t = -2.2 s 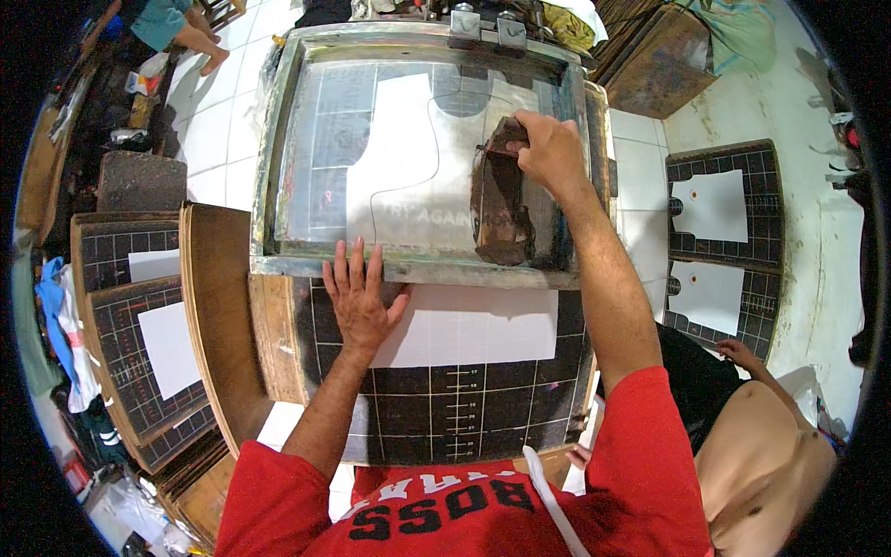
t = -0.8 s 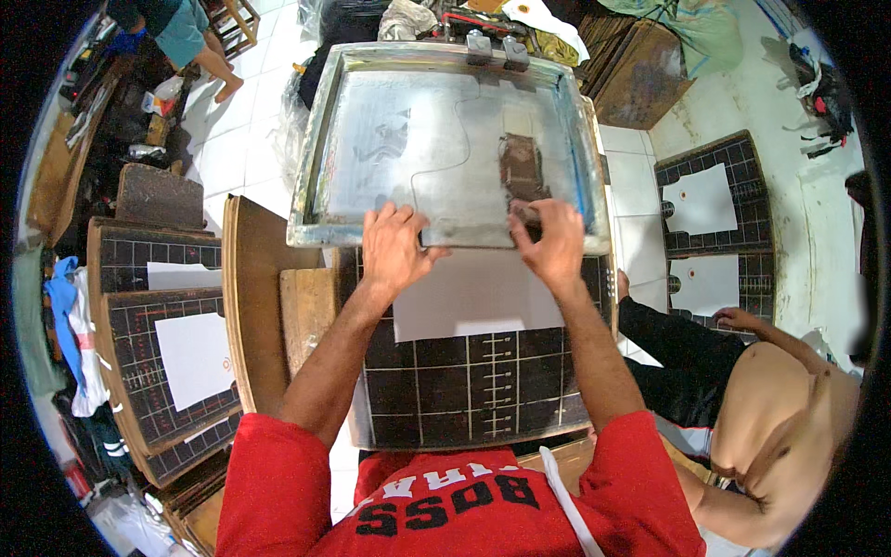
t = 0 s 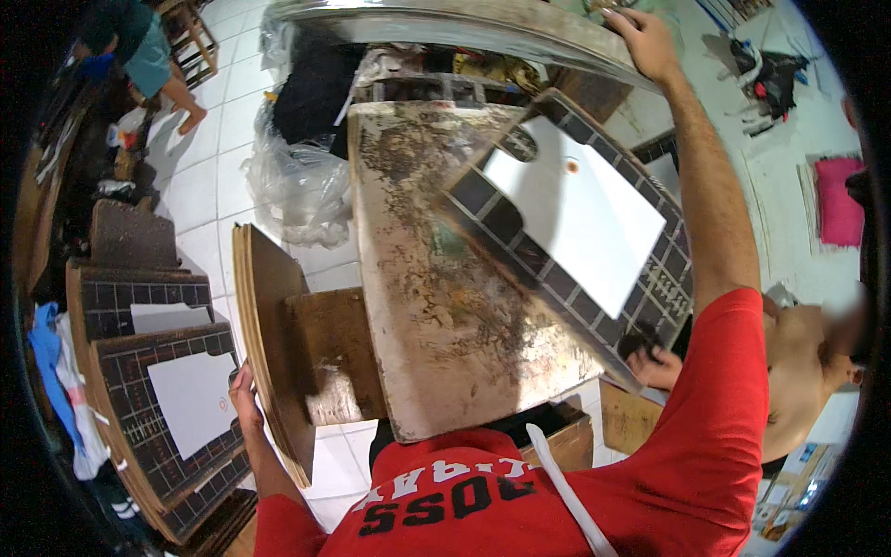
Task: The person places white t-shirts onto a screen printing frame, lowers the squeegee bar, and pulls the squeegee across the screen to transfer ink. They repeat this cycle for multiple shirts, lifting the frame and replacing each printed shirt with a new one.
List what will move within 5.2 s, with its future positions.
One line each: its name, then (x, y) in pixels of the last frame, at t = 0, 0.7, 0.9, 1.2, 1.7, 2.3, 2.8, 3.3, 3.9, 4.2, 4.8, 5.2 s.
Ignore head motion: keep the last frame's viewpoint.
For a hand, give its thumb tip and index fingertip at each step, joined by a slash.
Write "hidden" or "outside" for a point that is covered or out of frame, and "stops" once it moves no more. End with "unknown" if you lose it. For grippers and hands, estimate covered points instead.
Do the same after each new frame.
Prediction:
metal screen printing frame: (480, 31) (477, 16) (470, 12) (461, 6) (472, 33) (471, 33) (491, 37) (473, 9) (482, 129) (453, 170) (442, 170) (440, 170)
small ink-covered squeegee: (615, 17) outside outside outside (597, 10) hidden hidden hidden (555, 159) (510, 224) (502, 191) (502, 192)
black grid board with white shirt panel: hidden (208, 365) (321, 356) (378, 314) (392, 298) (477, 272) (478, 275) (471, 262) (487, 271) stops
left hand: (246, 369)/(248, 360) (208, 411)/(195, 402) (357, 467)/(349, 455) (386, 452)/(355, 462) (297, 434)/(303, 442) (403, 395)/(366, 391) (400, 398)/(364, 403) (396, 390)/(357, 394) (367, 203)/(386, 194) (383, 250)/(391, 267) (426, 284)/(407, 248) (427, 285)/(406, 250)
right hand: (605, 17)/(611, 21) outside outside outside (582, 8)/(597, 0) (591, 1)/(606, 17) outside outside (543, 156)/(559, 159) (504, 230)/(512, 222) (513, 199)/(505, 187) (509, 191)/(504, 179)

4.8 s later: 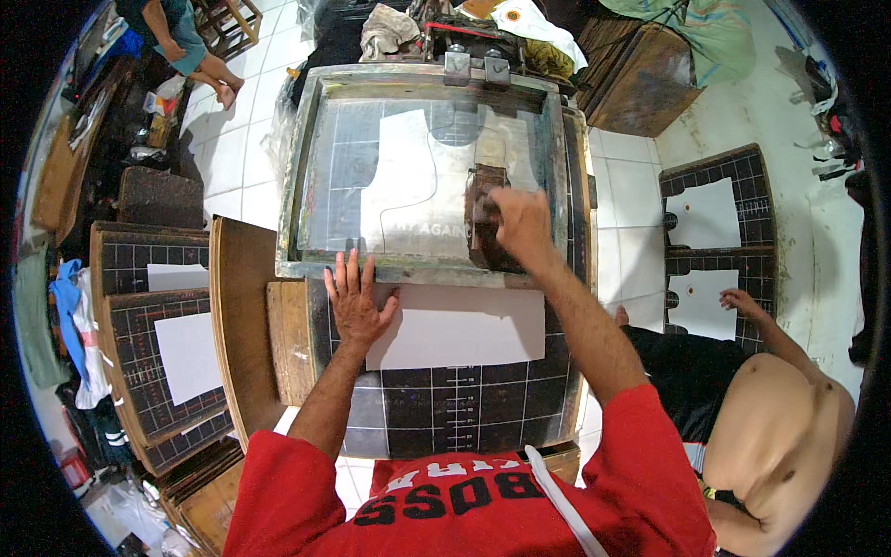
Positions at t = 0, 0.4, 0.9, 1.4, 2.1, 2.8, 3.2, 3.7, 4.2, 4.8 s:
metal screen printing frame: (425, 171) (423, 171) (424, 173) (425, 173) (407, 170) (457, 1) outside outside outside (417, 7)
small ink-covered squeegee: (490, 203) (491, 204) (492, 204) (498, 226) (505, 249) (673, 2) outside outside outside outside
yellow-lined grid board with white shirt panel: hidden hidden hidden hidden hidden (245, 317) (226, 315) (170, 360) (324, 321) (360, 300)
left hand: (392, 296)/(370, 257) (393, 297)/(370, 259) (390, 297)/(371, 259) (382, 286)/(371, 263) (384, 281)/(366, 254) (228, 320)/(231, 320) (220, 328)/(215, 322) (176, 395)/(171, 390) (324, 448)/(310, 453) (253, 405)/(260, 409)
right hand: (503, 214)/(494, 199) (501, 203)/(495, 189) (507, 214)/(499, 194) (514, 231)/(506, 212) (524, 253)/(520, 230) outside outside outside outside outside

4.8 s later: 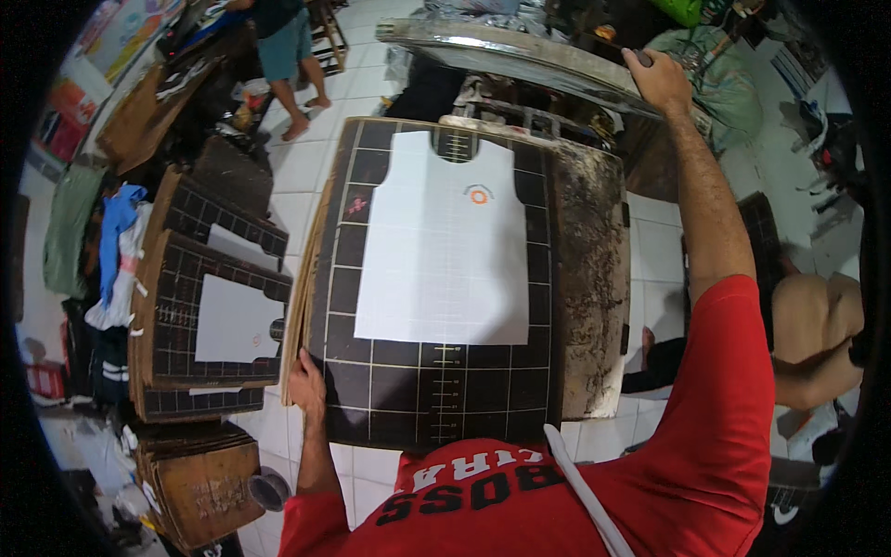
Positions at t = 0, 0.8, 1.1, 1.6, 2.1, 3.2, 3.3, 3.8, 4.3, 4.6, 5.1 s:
metal screen printing frame: (529, 63) (530, 60) (528, 56) (532, 58) (533, 140) (506, 185) (506, 186) (509, 185) (506, 180) (505, 180) (503, 152)
small ink-covered squeegee: (643, 58) hidden hidden hidden (604, 179) (557, 217) (557, 200) (555, 234) (559, 233) (562, 176) (596, 217)
yellow-lined grid board with white shirt panel: (439, 276) (517, 283) (514, 284) (515, 280) (523, 267) stops
left hand: (308, 350)/(308, 363) (406, 361)/(382, 355) (404, 360)/(378, 351) (403, 358)/(373, 351) (410, 171)/(433, 172) (459, 274)/(451, 232) (459, 274)/(450, 233) (456, 268)/(454, 232) (457, 255)/(455, 232) (457, 254)/(454, 233) (482, 213)/(471, 185)
right hand: (623, 53)/(644, 49) (630, 29)/(649, 46) (631, 24)/(651, 43) (630, 20)/(650, 39) (587, 168)/(606, 173) (569, 219)/(564, 206) (570, 206)/(566, 194) (567, 242)/(561, 229) (570, 237)/(565, 222) (563, 182)/(566, 169) (582, 208)/(594, 202)

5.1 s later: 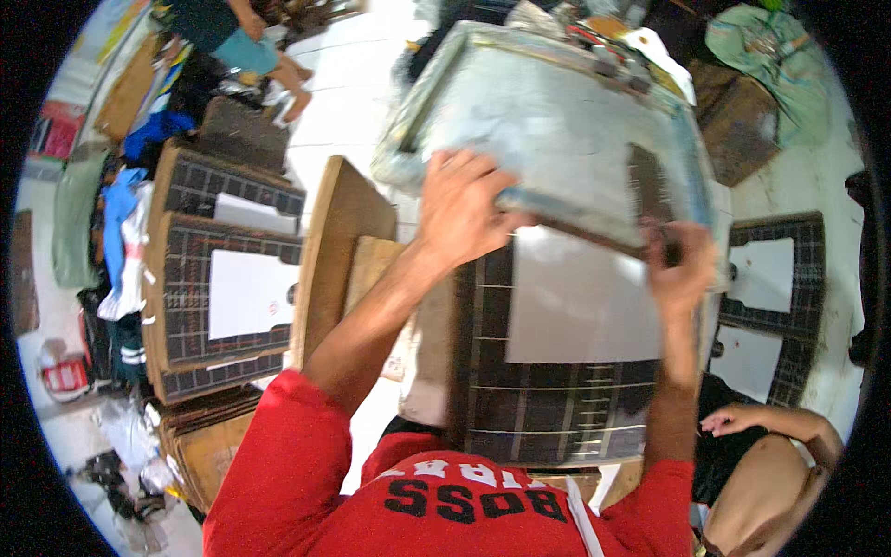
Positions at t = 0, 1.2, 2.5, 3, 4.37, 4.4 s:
metal screen printing frame: (557, 139) (626, 11) outside outside (601, 23) (598, 14)
small ink-covered squeegee: (665, 245) (776, 45) (744, 7) (734, 3) hidden hidden
red-striped grid board with white shirt panel: hidden (326, 279) (262, 310) (425, 296) (555, 280) (556, 279)
left hand: (522, 224)/(510, 185) (328, 368)/(316, 367) (265, 391)/(260, 389) (362, 437)/(363, 440) (417, 364)/(386, 352) (417, 362)/(385, 351)
right hand: (651, 230)/(667, 224) (758, 27)/(773, 38) outside/(746, 1) outside outside/(752, 7) outside/(753, 6)

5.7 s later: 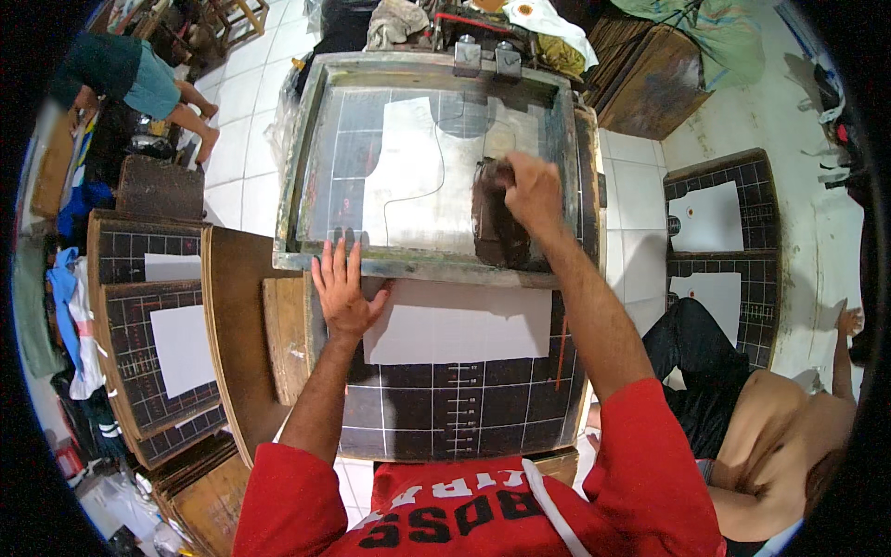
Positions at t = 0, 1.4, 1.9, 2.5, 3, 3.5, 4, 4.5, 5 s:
metal screen printing frame: (429, 164) (433, 165) (429, 105) (427, 9) (492, 10) (466, 18) (431, 18) (439, 24) (436, 40)
small ink-covered squeegee: (500, 173) (498, 242) (595, 138) hidden hidden outside outside outside hidden
black grid board with white shirt panel: hidden hidden hidden (232, 338) (212, 309) (189, 318) (305, 317) (342, 305) (434, 282)
left hand: (382, 288)/(355, 241) (384, 277)/(363, 245) (335, 181)/(296, 125) (222, 364)/(232, 356) (217, 361)/(209, 355) (192, 398)/(185, 388) (328, 458)/(296, 458) (250, 426)/(257, 427) (337, 408)/(308, 392)
right hand: (513, 180)/(507, 167) (502, 257)/(503, 236) (563, 125)/(594, 135) outside outside outside outside outside outside

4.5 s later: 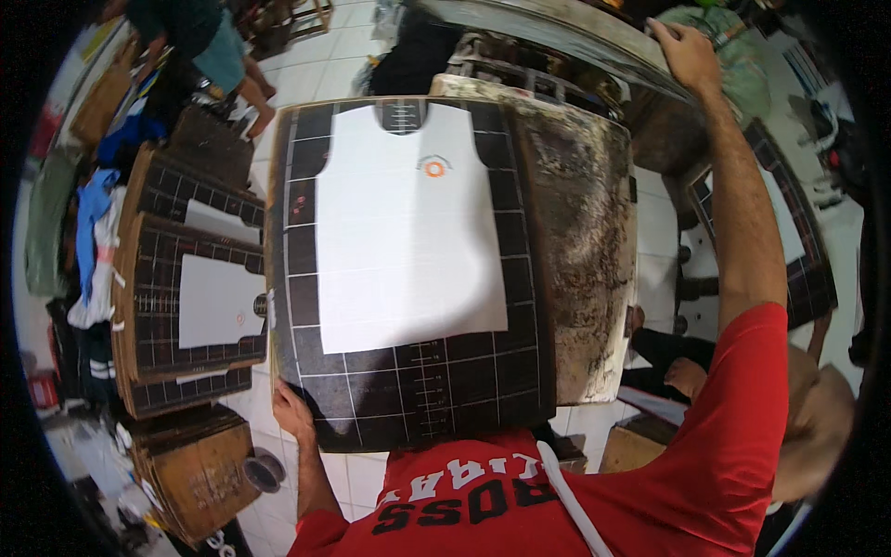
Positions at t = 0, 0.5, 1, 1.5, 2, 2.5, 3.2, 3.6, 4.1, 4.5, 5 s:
metal screen printing frame: (557, 35) (568, 43) (567, 42) (566, 3) (552, 66) (523, 144) (515, 147) (515, 147) (517, 145) (535, 126) (547, 24)
small ink-covered squeegee: (668, 31) hidden hidden hidden (653, 98) (568, 202) (577, 170) (578, 152) (572, 214) (597, 202) hidden
black grid board with white shirt panel: (411, 267) (505, 255) (513, 260) (518, 254) (535, 249) stops
left hand: (285, 378)/(287, 385) (395, 365)/(363, 347) (398, 361)/(364, 347) (399, 360)/(361, 345) (455, 191)/(445, 175) (489, 235)/(469, 217) (490, 259)/(482, 217) (490, 258)/(482, 217) (489, 253)/(484, 213) (516, 206)/(503, 180) (261, 236)/(254, 238)
right hand: (650, 24)/(666, 24) (658, 7)/(672, 27) outside outside (635, 87)/(652, 102) (576, 213)/(573, 198) (585, 176)/(583, 160) (590, 166)/(586, 149) (586, 227)/(581, 204) (584, 196)/(601, 193) (681, 25)/(693, 45)

